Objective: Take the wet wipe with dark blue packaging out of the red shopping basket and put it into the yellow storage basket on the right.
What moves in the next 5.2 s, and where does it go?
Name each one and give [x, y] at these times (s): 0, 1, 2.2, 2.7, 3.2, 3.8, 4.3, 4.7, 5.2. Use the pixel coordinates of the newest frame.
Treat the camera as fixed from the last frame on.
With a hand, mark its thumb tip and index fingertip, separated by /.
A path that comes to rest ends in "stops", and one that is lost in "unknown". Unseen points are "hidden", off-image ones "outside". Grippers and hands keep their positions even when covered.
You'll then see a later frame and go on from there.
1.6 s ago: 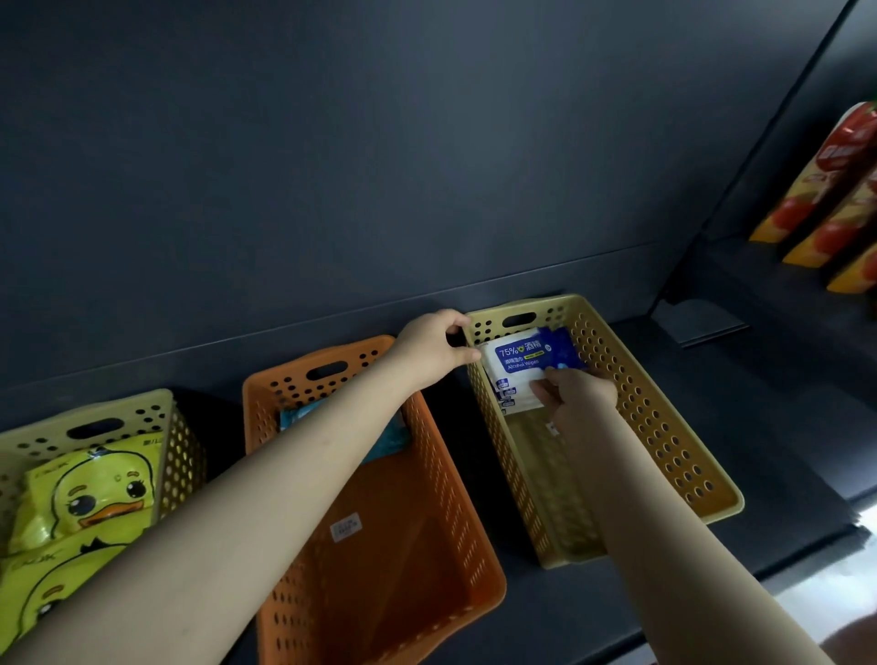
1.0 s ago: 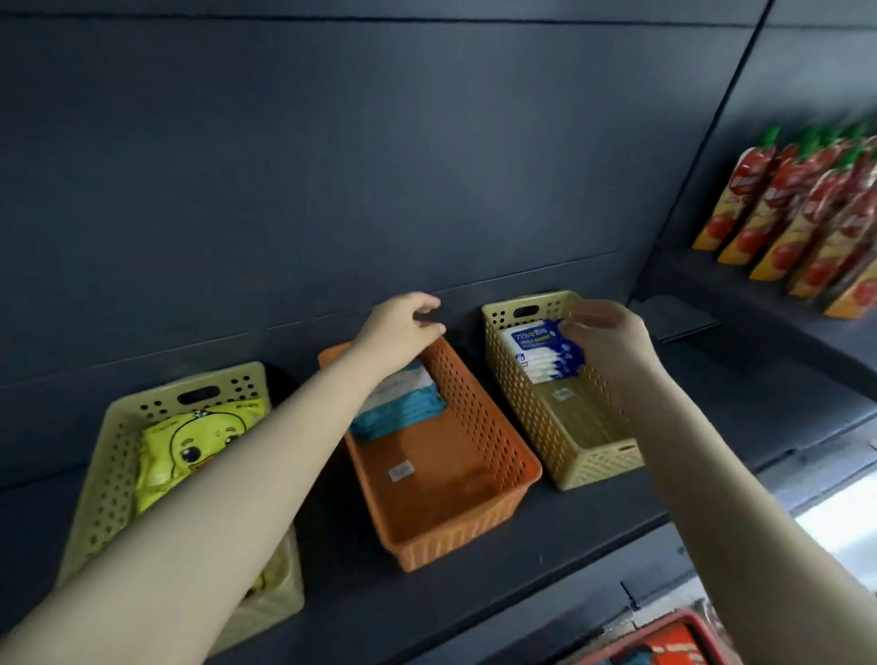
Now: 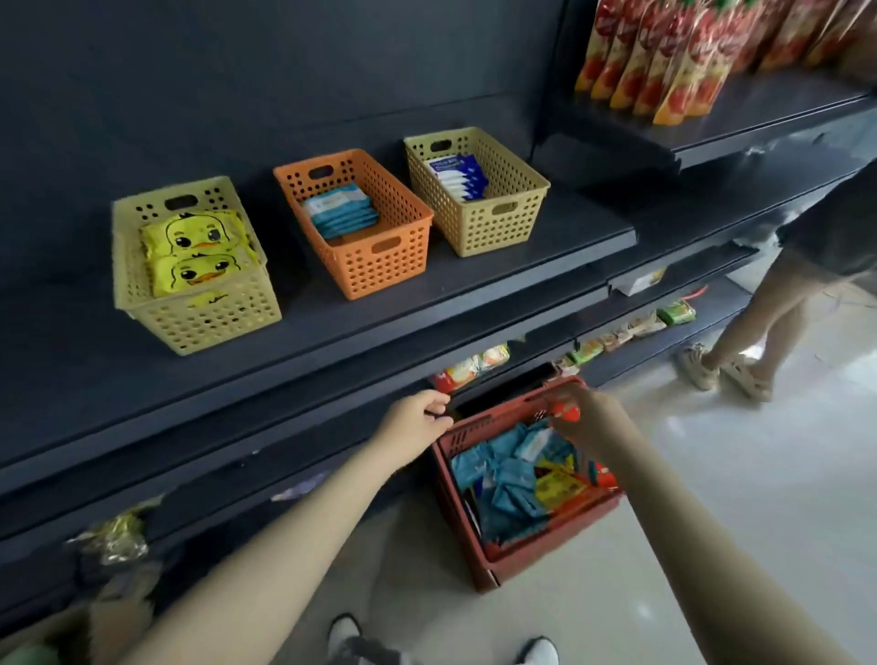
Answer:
teal wet wipe pack: [515, 473] [515, 473] [556, 411] [630, 294] [545, 314] [386, 282] [368, 155] [337, 172] [329, 187]
teal wet wipe pack: hidden [505, 485] [513, 448] [593, 345] [510, 375] [270, 388] [244, 234] [241, 177] [239, 168]
left hand: [450, 422]/[448, 402] [506, 499]/[497, 502] [493, 449]/[493, 447] [543, 335]/[554, 339] [444, 364]/[451, 357] [228, 386]/[223, 361] [219, 235]/[197, 205] [216, 162]/[201, 152] [217, 154]/[207, 141]
right hand: [552, 418]/[553, 395] [558, 476]/[561, 477] [569, 410]/[567, 405] [672, 271]/[627, 293] [559, 313]/[565, 292] [404, 284]/[395, 271] [376, 162]/[372, 164] [347, 148]/[353, 153] [341, 168]/[346, 181]

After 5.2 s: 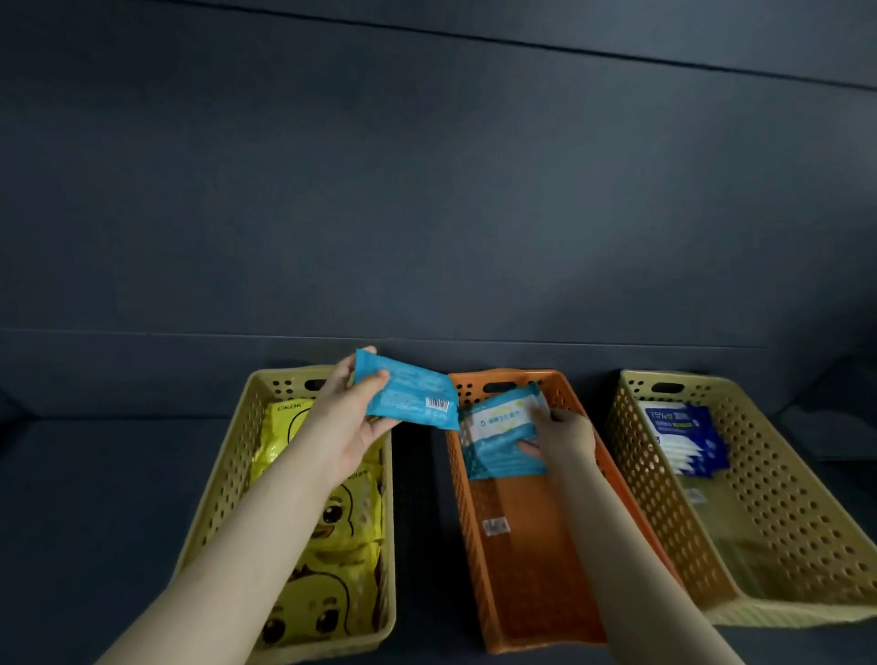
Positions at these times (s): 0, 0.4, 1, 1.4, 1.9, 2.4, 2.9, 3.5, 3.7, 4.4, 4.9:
teal wet wipe pack: [504, 418] [508, 418] [501, 436] hidden hidden hidden hidden hidden hidden hidden hidden
teal wet wipe pack: [406, 391] [415, 404] [507, 421] [521, 430] [498, 423] [515, 421] stops
left hand: [387, 372]/[381, 346] [376, 365]/[379, 367] [474, 401]/[485, 382] [455, 376]/[441, 359] [438, 371]/[451, 373] [444, 376]/[456, 376] [447, 377]/[442, 366] [411, 650]/[436, 560] outside outside outside
right hand: [530, 400]/[529, 416] [540, 397]/[537, 417] [533, 402]/[519, 412] [541, 421]/[545, 410] [501, 426]/[515, 392] [519, 431]/[534, 400] [523, 418]/[533, 390] outside/[623, 599] outside outside outside

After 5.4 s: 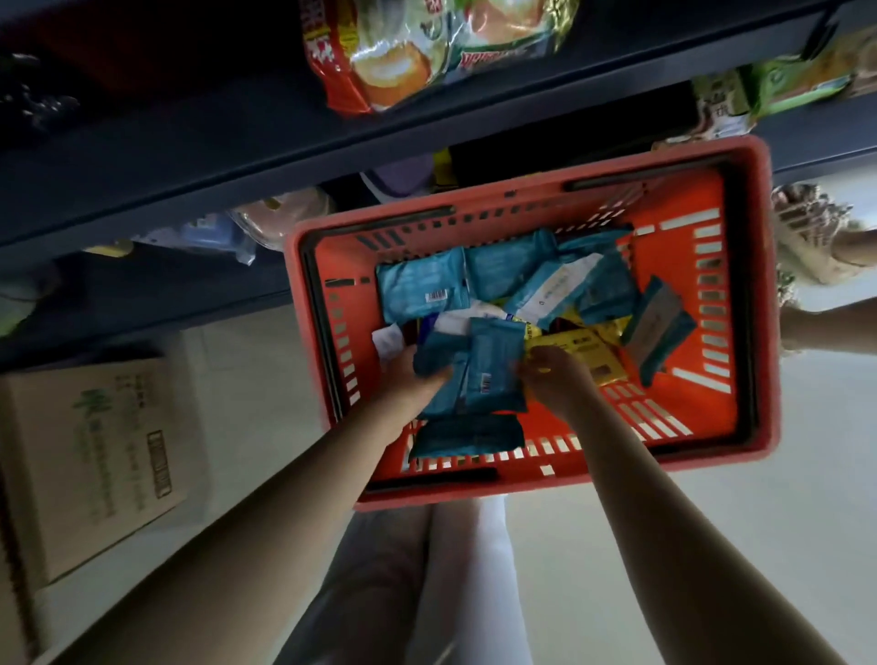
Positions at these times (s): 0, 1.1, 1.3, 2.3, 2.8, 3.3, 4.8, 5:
teal wet wipe pack: [493, 363] [498, 332] [569, 280] hidden hidden hidden hidden hidden
teal wet wipe pack: [441, 370] [450, 343] [460, 302] hidden hidden hidden hidden hidden
left hand: [450, 370]/[448, 363] [450, 342]/[455, 328] [439, 306]/[447, 290] unknown
right hand: [511, 364]/[521, 362] [506, 326]/[508, 323] [573, 260]/[557, 245] unknown

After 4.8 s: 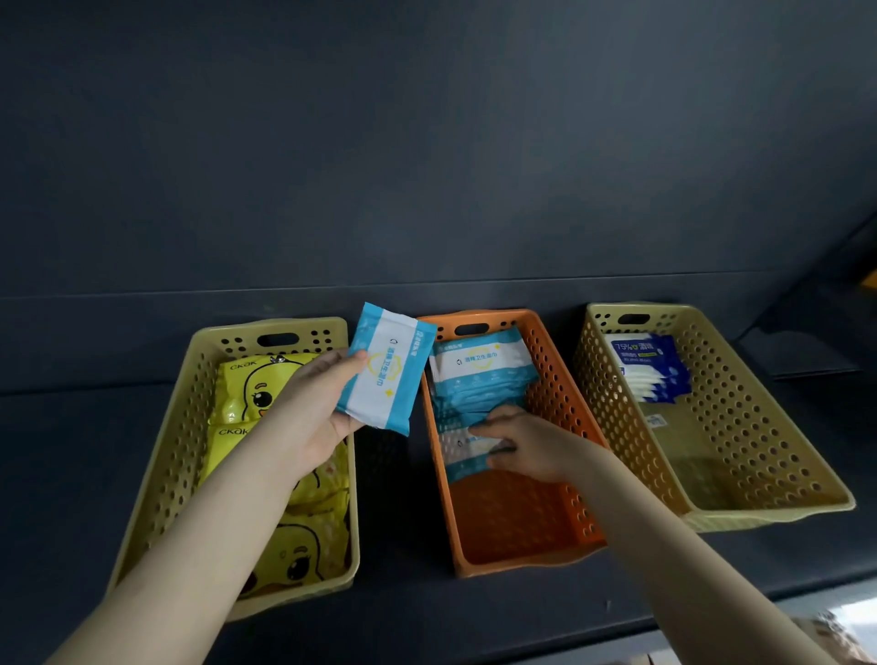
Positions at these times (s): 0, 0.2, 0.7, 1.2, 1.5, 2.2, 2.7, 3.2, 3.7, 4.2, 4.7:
teal wet wipe pack: [476, 441] [486, 460] [486, 460] [486, 460] hidden hidden hidden hidden hidden hidden hidden
teal wet wipe pack: [386, 369] [404, 361] [486, 379] [485, 433] [487, 444] [483, 441] [495, 446] stops
left hand: [370, 355]/[374, 353] [386, 350]/[396, 340] [446, 350]/[441, 330] [440, 382]/[435, 330] [439, 384]/[428, 327] [438, 386]/[428, 329] [436, 381]/[424, 332] [373, 504]/[393, 461] outside outside outside
right hand: [483, 456]/[467, 425] [492, 406]/[480, 404] [503, 383]/[495, 372] [484, 428]/[466, 394] [497, 449]/[484, 409] [494, 444]/[492, 402] [492, 420]/[487, 384] [540, 555]/[555, 473] outside outside outside

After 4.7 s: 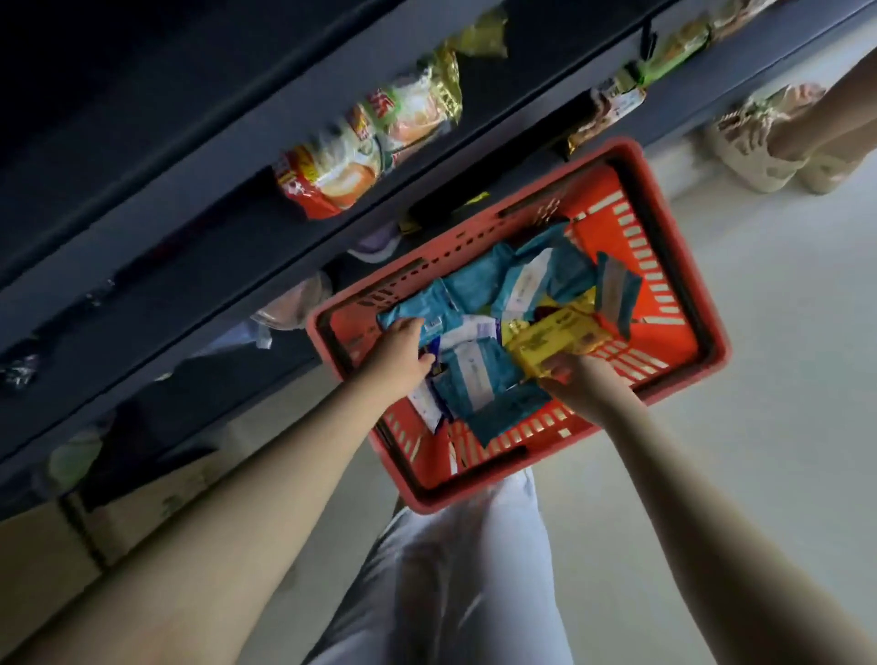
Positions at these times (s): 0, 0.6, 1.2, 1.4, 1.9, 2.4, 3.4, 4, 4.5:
teal wet wipe pack: [507, 411] [507, 411] [518, 353] [515, 355] [644, 267] hidden hidden hidden hidden
teal wet wipe pack: [423, 313] [435, 311] [439, 316] [446, 332] [471, 305] hidden hidden hidden hidden
left hand: [429, 353]/[417, 318] [421, 321]/[410, 303] [443, 329]/[416, 306] [449, 327]/[421, 315] [469, 282]/[455, 275] unknown
right hand: [543, 382]/[541, 372] [538, 392]/[533, 361] [539, 343]/[545, 337] [532, 340]/[541, 336] [693, 258]/[668, 260] unknown

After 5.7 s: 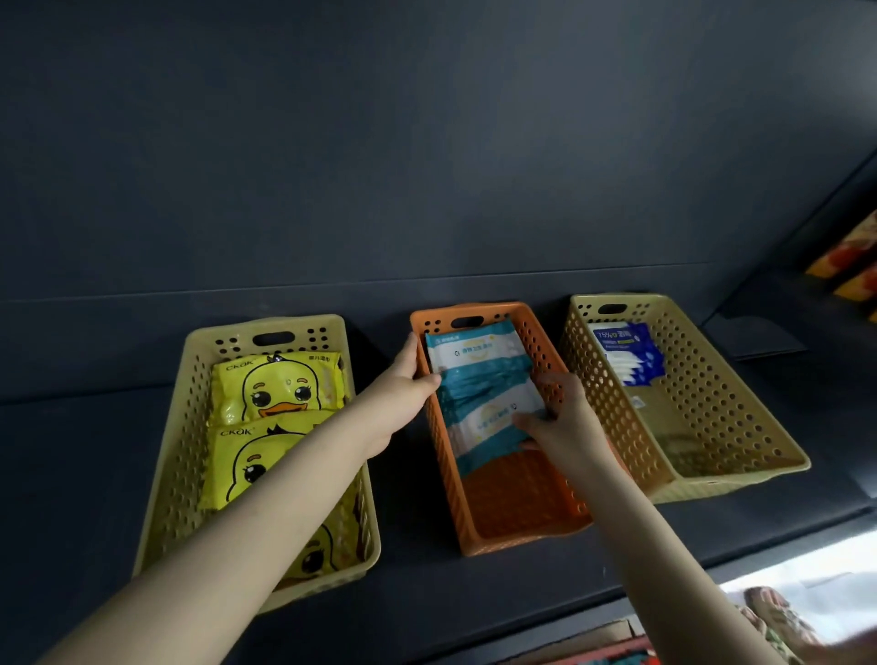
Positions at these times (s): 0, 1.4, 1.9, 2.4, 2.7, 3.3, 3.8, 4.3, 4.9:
left hand: [444, 374]/[417, 326] [442, 376]/[426, 325] [440, 371]/[430, 329] [435, 469]/[440, 418] outside outside outside outside outside
right hand: [513, 415]/[538, 378] [501, 423]/[491, 396] [505, 399]/[502, 363] [616, 491]/[627, 414] outside outside outside outside outside

